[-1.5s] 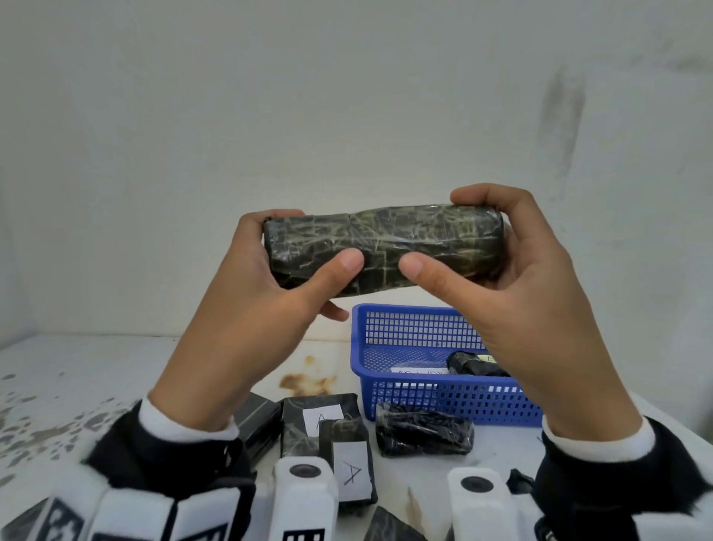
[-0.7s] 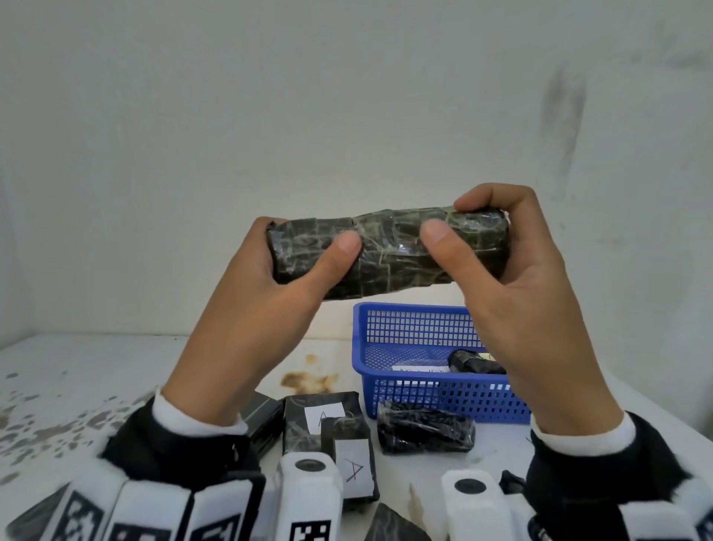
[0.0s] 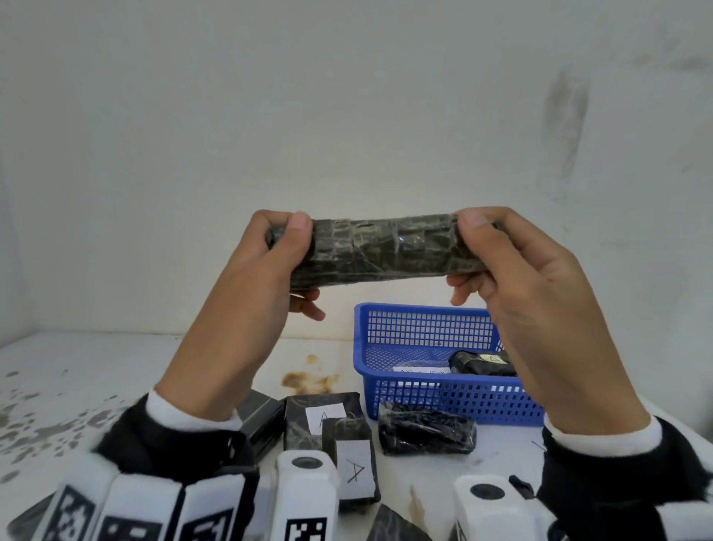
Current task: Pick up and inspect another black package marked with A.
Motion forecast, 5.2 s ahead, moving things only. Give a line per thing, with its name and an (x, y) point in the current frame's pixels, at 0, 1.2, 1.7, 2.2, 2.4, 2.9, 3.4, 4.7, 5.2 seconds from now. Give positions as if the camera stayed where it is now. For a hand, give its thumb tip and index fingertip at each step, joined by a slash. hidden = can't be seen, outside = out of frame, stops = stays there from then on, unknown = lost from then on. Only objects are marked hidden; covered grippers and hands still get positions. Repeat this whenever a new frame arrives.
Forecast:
greenish-black wrapped package with blue A label: (381, 248) (388, 245) (383, 254) (385, 256) (386, 258) (392, 262) (384, 248) (382, 265) (376, 279)
left hand: (309, 213)/(323, 242) (359, 243)/(302, 195) (318, 233)/(307, 214) (364, 240)/(323, 241) (376, 248)/(324, 242) (382, 241)/(328, 235) (326, 223)/(330, 239) (358, 242)/(339, 231) (367, 246)/(347, 233)
right hand: (466, 216)/(441, 238) (452, 238)/(490, 196) (448, 237)/(454, 217) (422, 251)/(447, 220) (406, 264)/(447, 223) (413, 245)/(457, 230) (454, 230)/(454, 198) (407, 256)/(416, 245) (423, 252)/(403, 282)

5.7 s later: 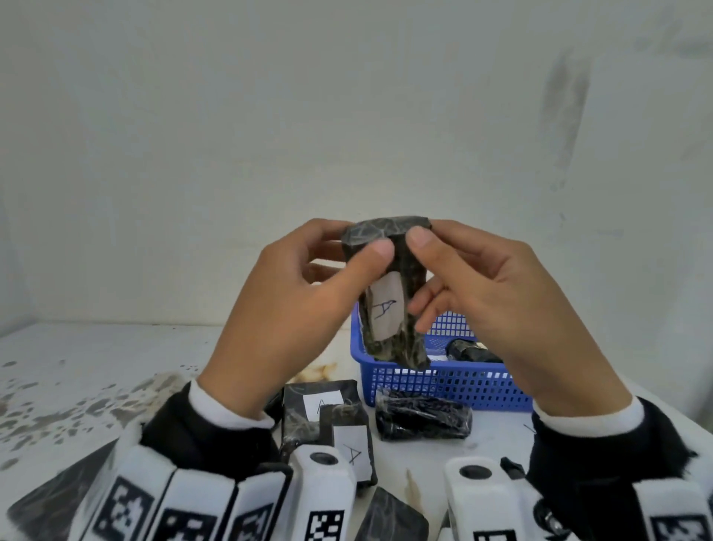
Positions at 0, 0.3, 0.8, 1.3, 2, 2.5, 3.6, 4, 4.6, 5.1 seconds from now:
greenish-black wrapped package with blue A label: (389, 292) (379, 285) (378, 255) (367, 242) (369, 233) (374, 248) (389, 286) (386, 268) (384, 262) (358, 245)
left hand: (403, 246)/(387, 234) (377, 224)/(394, 222) (379, 225)/(393, 224) (362, 251)/(339, 226) (348, 233)/(355, 217) (361, 234)/(365, 223) (376, 243)/(387, 236) (369, 240)/(391, 229) (371, 225)/(386, 249) (360, 264)/(328, 211)
right hand: (410, 232)/(384, 232) (411, 234)/(385, 231) (389, 240)/(382, 233) (380, 264)/(388, 236) (382, 262)/(383, 199) (393, 252)/(375, 220) (405, 246)/(394, 215) (404, 247)/(389, 224) (380, 254)/(385, 256) (384, 292)/(400, 218)

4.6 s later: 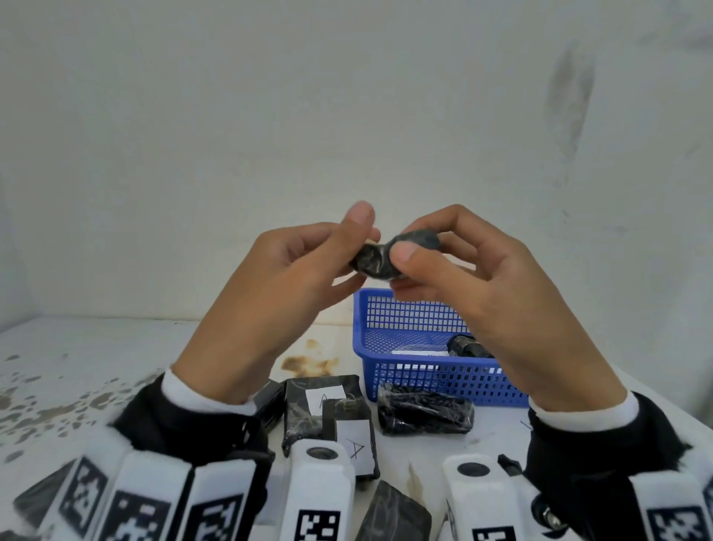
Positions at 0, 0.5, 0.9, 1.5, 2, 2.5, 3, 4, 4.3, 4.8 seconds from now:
greenish-black wrapped package with blue A label: (390, 255) (363, 238) (368, 237) (369, 255) (373, 269) (386, 292) (383, 278) (365, 232) (375, 244) (382, 248)
left hand: (378, 218)/(391, 243) (365, 258)/(333, 204) (362, 245)/(357, 203) (367, 234)/(375, 218) (369, 229)/(367, 200) (375, 227)/(389, 220) (369, 212)/(407, 227) (327, 232)/(302, 190) (363, 257)/(334, 228) (367, 227)/(332, 222)
right hand: (386, 247)/(391, 250) (389, 286)/(406, 212) (377, 272)/(385, 225) (378, 257)/(385, 255) (385, 249)/(383, 241) (398, 242)/(391, 229) (412, 221)/(398, 228) (420, 262)/(431, 231) (416, 250)/(429, 221) (416, 237)/(430, 236)

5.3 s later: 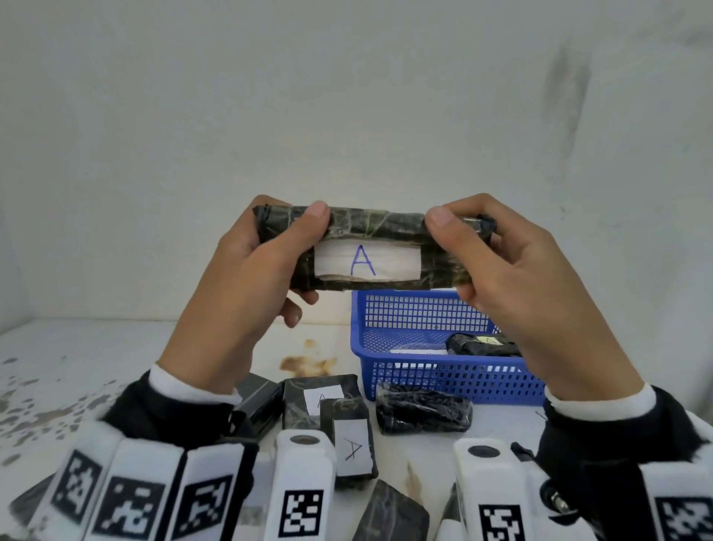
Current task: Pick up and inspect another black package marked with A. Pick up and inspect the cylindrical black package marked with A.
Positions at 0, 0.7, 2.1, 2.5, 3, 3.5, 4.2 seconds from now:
greenish-black wrapped package with blue A label: (374, 248) (390, 257) (457, 328) stops
cylindrical black package with black A label: (450, 520) (450, 520) (450, 520) (450, 520) (450, 520) outside (444, 268)
left hand: (323, 201)/(313, 230) (343, 217)/(333, 252) (373, 318)/(356, 292) (372, 320)/(355, 296) (372, 312)/(342, 284) (325, 336)/(328, 339) (379, 226)/(365, 244)
right hand: (429, 209)/(423, 232) (460, 240)/(461, 219) (493, 312)/(484, 307) (496, 326)/(492, 323) (477, 284)/(476, 284) (489, 539)/(425, 491) (470, 321)/(466, 248)

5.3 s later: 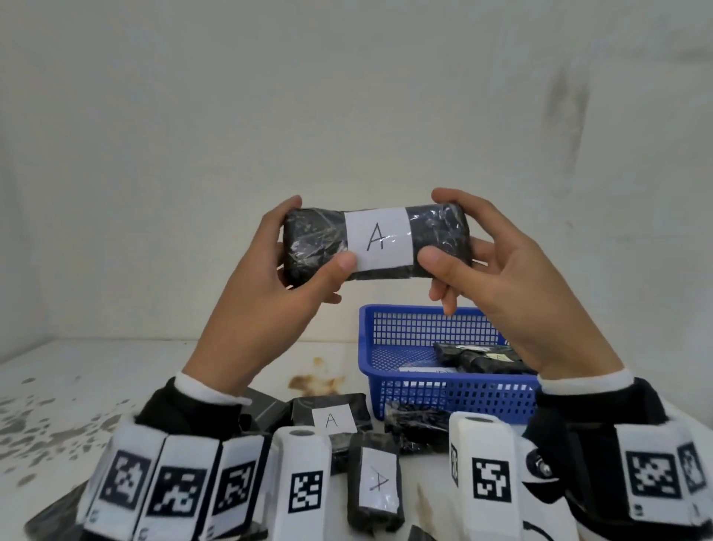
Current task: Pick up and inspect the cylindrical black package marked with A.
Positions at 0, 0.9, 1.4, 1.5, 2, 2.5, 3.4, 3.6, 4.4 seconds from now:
left hand: (354, 252)/(311, 190) (343, 236)/(305, 188) (304, 226)/(318, 198) (307, 226)/(319, 200) (350, 247)/(310, 189) (356, 240)/(326, 224) (308, 210)/(320, 226) (296, 207)/(317, 223) (341, 229)/(324, 236)
right hand: (421, 256)/(430, 195) (393, 247)/(419, 190) (440, 217)/(425, 207) (438, 216)/(426, 209) (405, 241)/(420, 196) (391, 240)/(425, 203) (429, 208)/(428, 193) (430, 209)/(411, 206) (398, 224)/(407, 236)

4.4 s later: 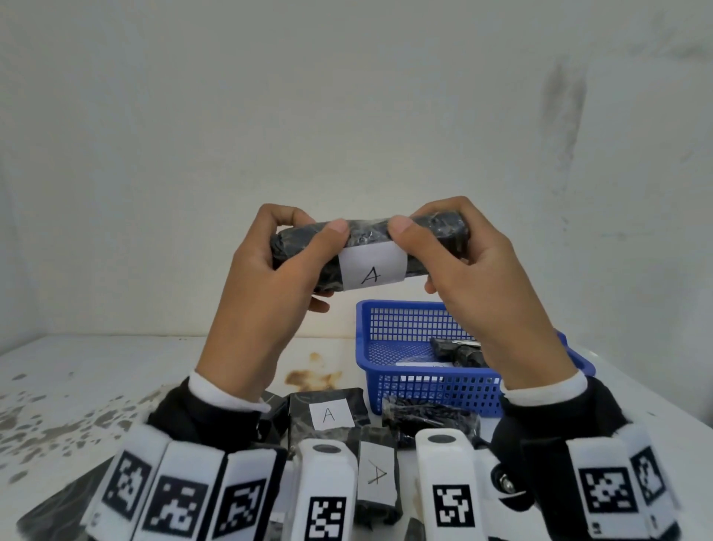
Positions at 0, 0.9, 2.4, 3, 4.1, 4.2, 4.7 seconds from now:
cylindrical black package with black A label: (370, 249) (373, 226) (364, 236) (369, 244) (365, 234) stops
left hand: (341, 221)/(324, 228) (347, 233)/(307, 188) (310, 207)/(311, 215) (351, 216)/(325, 223) (306, 201)/(319, 217) (323, 206)/(321, 216) (351, 229)/(316, 208)
right hand: (399, 216)/(407, 229) (416, 219)/(440, 171) (435, 201)/(438, 190) (402, 209)/(424, 201) (420, 204)/(409, 211) (412, 211)/(408, 213) (382, 231)/(408, 203)

